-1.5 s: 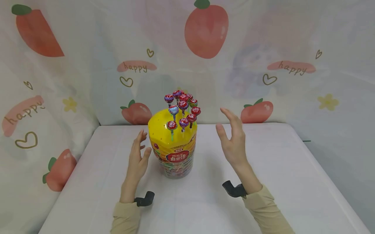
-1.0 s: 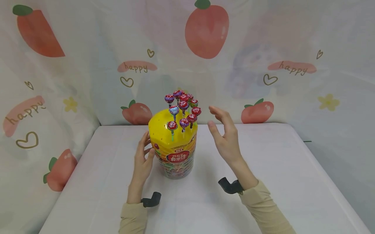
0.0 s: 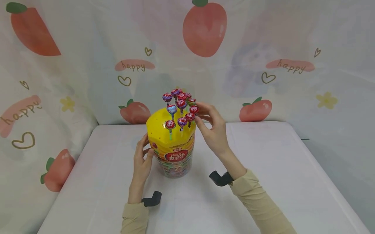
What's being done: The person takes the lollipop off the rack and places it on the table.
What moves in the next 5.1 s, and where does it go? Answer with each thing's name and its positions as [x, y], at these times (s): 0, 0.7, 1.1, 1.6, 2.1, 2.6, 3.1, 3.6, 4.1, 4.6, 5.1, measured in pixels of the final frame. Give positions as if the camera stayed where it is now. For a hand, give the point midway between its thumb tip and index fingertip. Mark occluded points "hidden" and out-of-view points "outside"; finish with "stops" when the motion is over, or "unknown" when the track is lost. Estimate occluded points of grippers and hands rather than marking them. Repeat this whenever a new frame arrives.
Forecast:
red lollipop with green stick: [194, 110] [195, 109] [200, 105] [211, 113] [213, 123] [211, 129] [208, 133] [205, 140] [205, 144] stops
right hand: [202, 111] [202, 110] [207, 106] [217, 113] [219, 124] [217, 129] [215, 133] [212, 140] [212, 144] stops

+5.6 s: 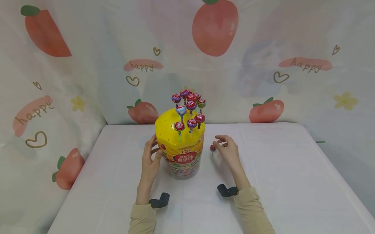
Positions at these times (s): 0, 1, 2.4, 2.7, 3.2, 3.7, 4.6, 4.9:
red lollipop with yellow stick: [200, 118] [200, 118] [200, 118] [200, 118] [200, 118] [204, 116] [215, 132] [216, 133]
right hand: [221, 139] [223, 137] [209, 119] [206, 118] [206, 118] [210, 116] [221, 131] [221, 132]

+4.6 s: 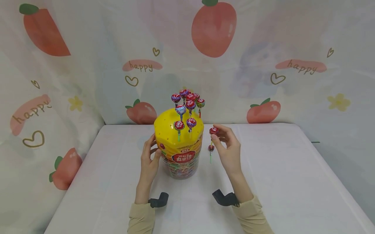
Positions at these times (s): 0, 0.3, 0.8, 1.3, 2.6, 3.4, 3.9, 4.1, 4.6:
red lollipop with yellow stick: [214, 131] [214, 132] [220, 134] [220, 139] [219, 147] stops
right hand: [219, 130] [220, 131] [225, 133] [227, 138] [225, 145] [227, 146] [228, 138] [227, 136] [227, 133]

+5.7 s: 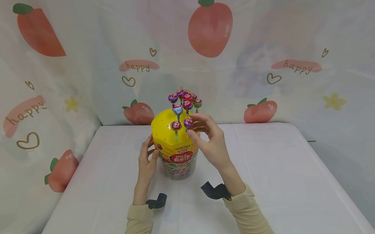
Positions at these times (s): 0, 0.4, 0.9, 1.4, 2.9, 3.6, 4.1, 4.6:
purple lollipop with yellow stick: [188, 123] [188, 123] [188, 123] [188, 123] [210, 124] [223, 131] [225, 136] [226, 142]
right hand: [196, 125] [195, 124] [195, 124] [195, 123] [216, 124] [228, 131] [231, 135] [232, 141]

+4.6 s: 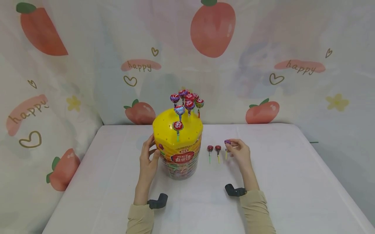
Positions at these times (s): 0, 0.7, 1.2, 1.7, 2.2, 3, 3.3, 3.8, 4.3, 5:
green and red lollipop with green stick: [178, 125] [178, 125] [178, 125] [178, 125] [178, 125] [178, 125] [178, 126] [178, 126] [177, 126] [197, 124]
right hand: [234, 142] [233, 146] [233, 147] [236, 138] [226, 135] [194, 129] [185, 128] [184, 127] [184, 126] [202, 125]

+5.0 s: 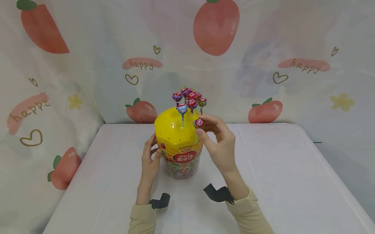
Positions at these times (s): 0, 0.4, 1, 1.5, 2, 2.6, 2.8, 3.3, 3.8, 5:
green and red lollipop with green stick: [199, 124] [215, 130] [232, 130] [235, 134] [234, 140] [233, 145] [233, 146] [234, 148] stops
right hand: [205, 124] [222, 130] [238, 130] [241, 133] [240, 139] [239, 144] [240, 144] [240, 146] [241, 146] [239, 130]

